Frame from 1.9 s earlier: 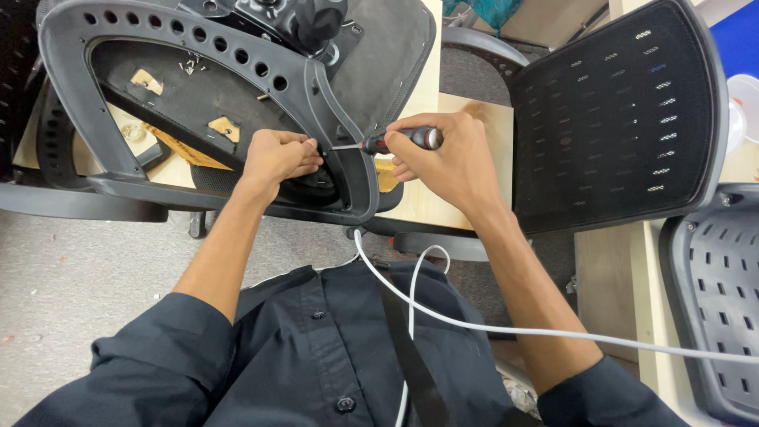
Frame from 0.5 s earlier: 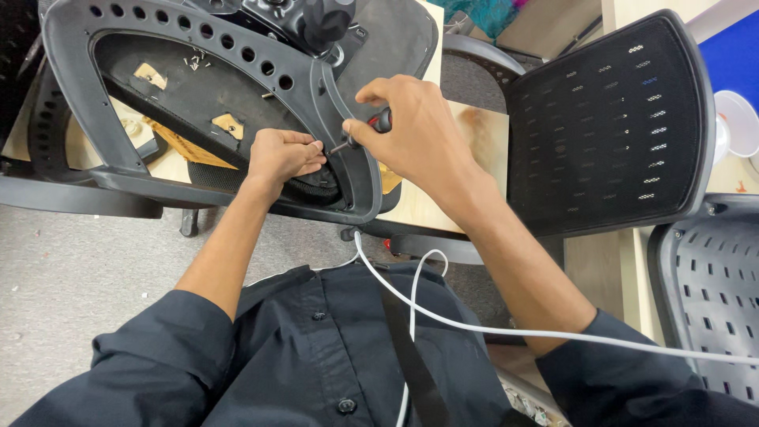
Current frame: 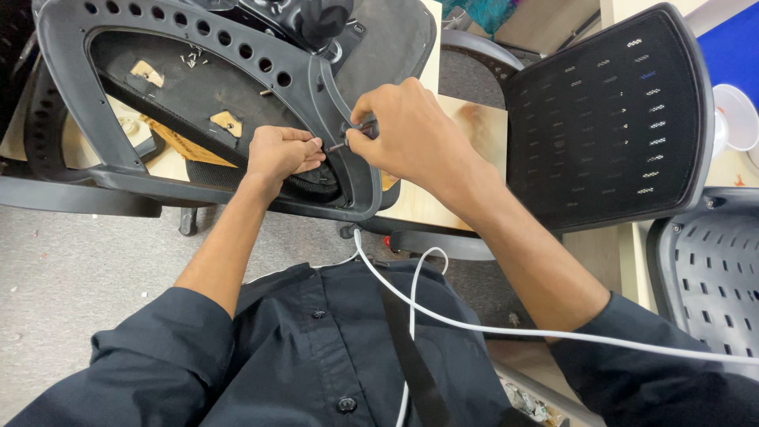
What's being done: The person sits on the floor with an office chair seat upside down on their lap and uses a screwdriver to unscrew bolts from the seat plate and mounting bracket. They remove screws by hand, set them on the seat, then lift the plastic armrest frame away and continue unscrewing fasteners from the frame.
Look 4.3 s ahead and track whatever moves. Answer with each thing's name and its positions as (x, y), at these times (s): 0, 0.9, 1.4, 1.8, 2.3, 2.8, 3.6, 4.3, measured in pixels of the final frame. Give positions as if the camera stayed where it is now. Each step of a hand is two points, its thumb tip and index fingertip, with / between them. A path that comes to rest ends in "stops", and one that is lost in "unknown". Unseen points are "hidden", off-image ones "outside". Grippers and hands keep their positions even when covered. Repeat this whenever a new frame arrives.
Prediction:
black and red screwdriver: (363, 132) (363, 123) (365, 122) (366, 124) (371, 125) (369, 122) (366, 122) (365, 116)
right hand: (353, 132)/(362, 122) (355, 133)/(358, 109) (350, 139)/(358, 120) (357, 132)/(361, 115) (353, 138)/(366, 110) (358, 129)/(365, 121) (369, 132)/(367, 112) (352, 127)/(357, 100)

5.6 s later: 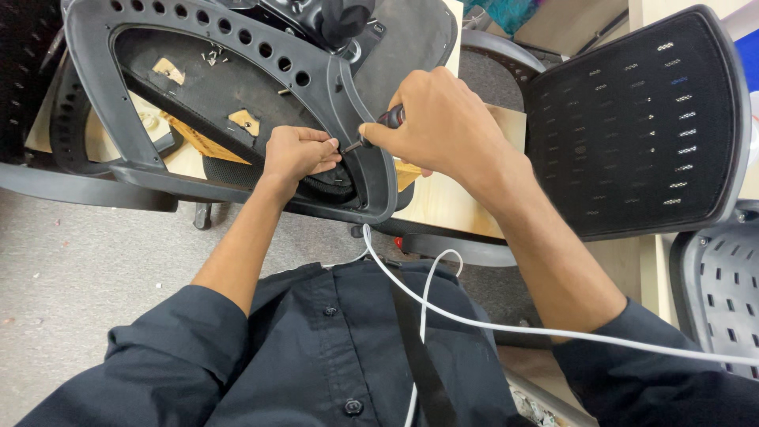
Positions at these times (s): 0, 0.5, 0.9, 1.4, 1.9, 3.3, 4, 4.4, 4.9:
black and red screwdriver: (383, 123) (386, 131) (376, 131) (389, 130) (371, 131) (382, 127) (369, 130) (373, 137) (361, 128)
right hand: (371, 129)/(410, 139) (390, 141)/(389, 109) (372, 117)/(397, 122) (373, 141)/(387, 103) (368, 140)/(376, 127) (364, 133)/(383, 111) (367, 135)/(378, 125) (370, 152)/(370, 119) (350, 135)/(366, 124)

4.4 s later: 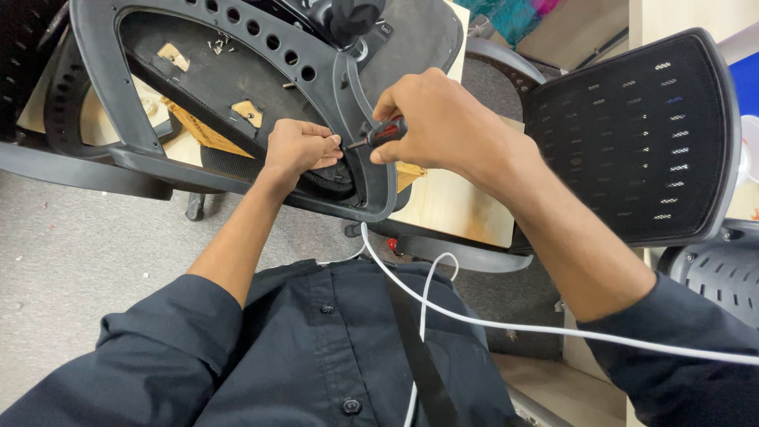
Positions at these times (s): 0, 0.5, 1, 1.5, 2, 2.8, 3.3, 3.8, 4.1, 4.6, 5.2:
black and red screwdriver: (382, 133) (371, 123) (378, 116) (371, 122) (377, 118) (372, 118) (370, 118) (371, 122) (381, 117) (374, 120) (380, 125)
right hand: (379, 147)/(380, 115) (360, 129)/(376, 119) (367, 131)/(375, 100) (353, 133)/(372, 124) (370, 129)/(368, 95) (365, 97)/(401, 112) (361, 133)/(366, 107) (353, 96)/(399, 120) (365, 133)/(374, 98) (362, 124)/(377, 111) (381, 138)/(378, 104)

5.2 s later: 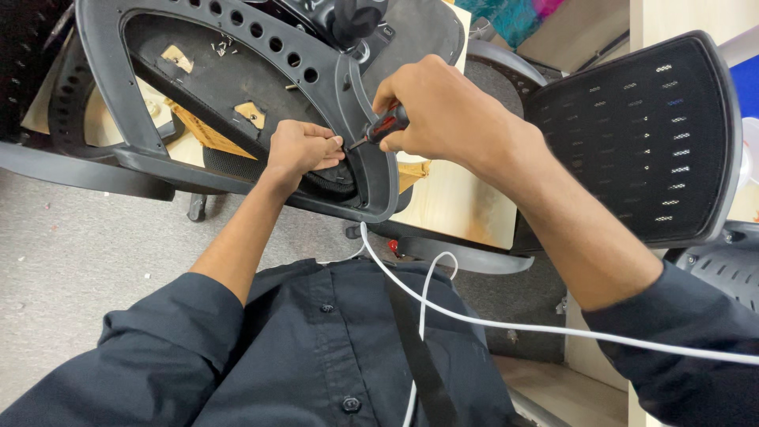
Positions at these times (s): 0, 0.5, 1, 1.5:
black and red screwdriver: (382, 127) (378, 130) (379, 124) (365, 125)
right hand: (383, 140)/(380, 106) (381, 136)/(388, 128) (390, 138)/(382, 106) (371, 133)/(371, 121)

